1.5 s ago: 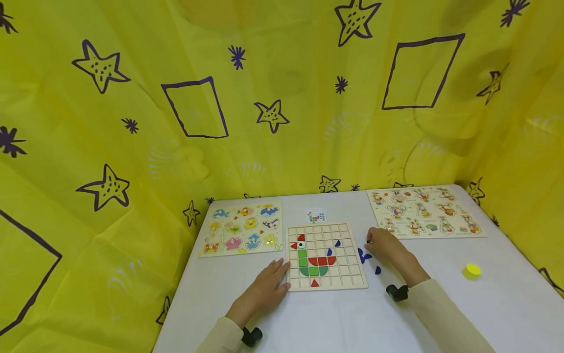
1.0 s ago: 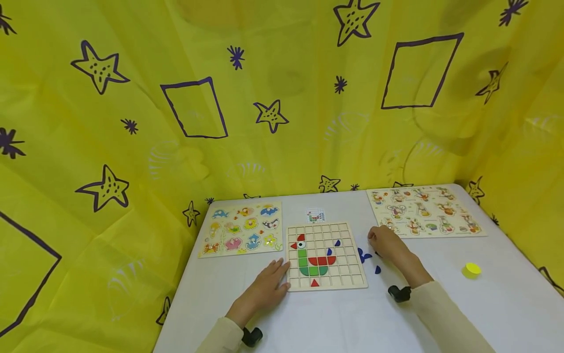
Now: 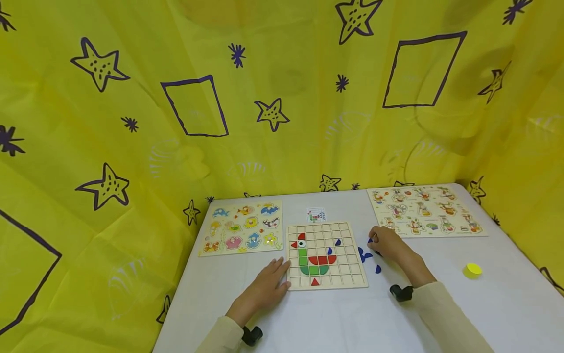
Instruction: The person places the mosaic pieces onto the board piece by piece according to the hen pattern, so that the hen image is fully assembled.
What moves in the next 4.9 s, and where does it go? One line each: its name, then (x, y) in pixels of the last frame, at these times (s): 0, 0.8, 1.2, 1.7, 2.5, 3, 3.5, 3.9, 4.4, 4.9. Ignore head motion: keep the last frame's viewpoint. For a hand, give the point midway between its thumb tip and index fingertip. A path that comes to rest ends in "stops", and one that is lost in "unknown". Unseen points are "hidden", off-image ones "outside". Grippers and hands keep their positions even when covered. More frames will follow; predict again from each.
blue semicircle mosaic piece: (370, 240) (352, 241) (342, 248) stops
right hand: (375, 244) (356, 245) (346, 252) (344, 252) (369, 245) (384, 254) stops

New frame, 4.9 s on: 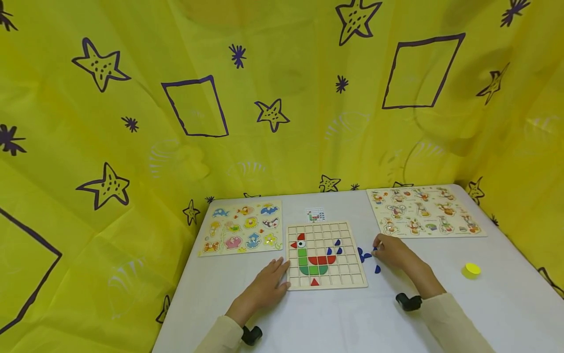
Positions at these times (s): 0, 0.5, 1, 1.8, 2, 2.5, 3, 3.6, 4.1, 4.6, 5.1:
blue semicircle mosaic piece: (375, 248) (370, 244) (347, 252) (343, 257) stops
blue semicircle mosaic piece: (368, 255) (368, 255) hidden hidden hidden hidden (368, 255) (369, 250) (372, 247) (362, 241) (348, 239)
right hand: (380, 252) (376, 248) (352, 257) (345, 261) (346, 261) (363, 250) (376, 258) (376, 252) (377, 251) (367, 244) (352, 242)

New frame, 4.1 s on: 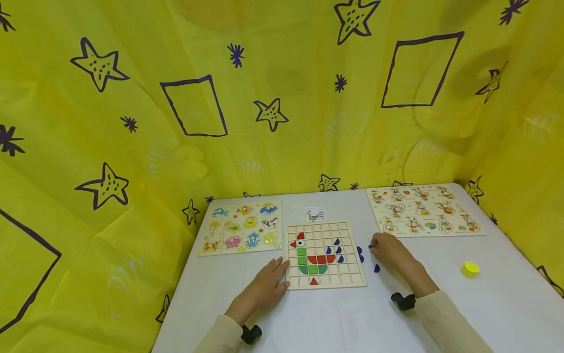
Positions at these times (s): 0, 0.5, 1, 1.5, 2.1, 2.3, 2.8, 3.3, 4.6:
blue semicircle mosaic piece: (371, 246) (361, 240) (347, 238) stops
blue semicircle mosaic piece: (360, 250) (360, 250) (360, 250) (360, 250) (360, 250) (360, 250) (360, 250) (363, 247) (348, 246)
right hand: (377, 250) (367, 243) (352, 242) (352, 244) (356, 244) (364, 245) (366, 251) (367, 251) (354, 251)

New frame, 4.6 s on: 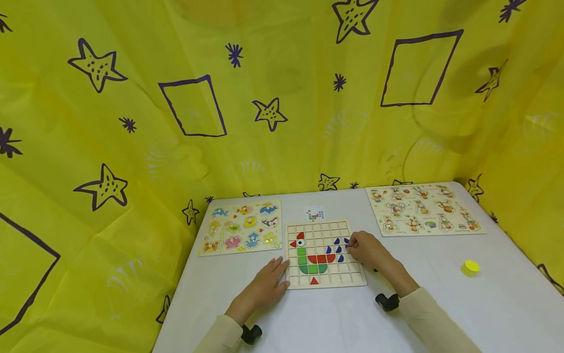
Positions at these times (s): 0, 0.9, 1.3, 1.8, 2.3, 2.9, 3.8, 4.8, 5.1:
right hand: (354, 251) (354, 251) (367, 247) (367, 263) (371, 261) (370, 259) (355, 260) stops

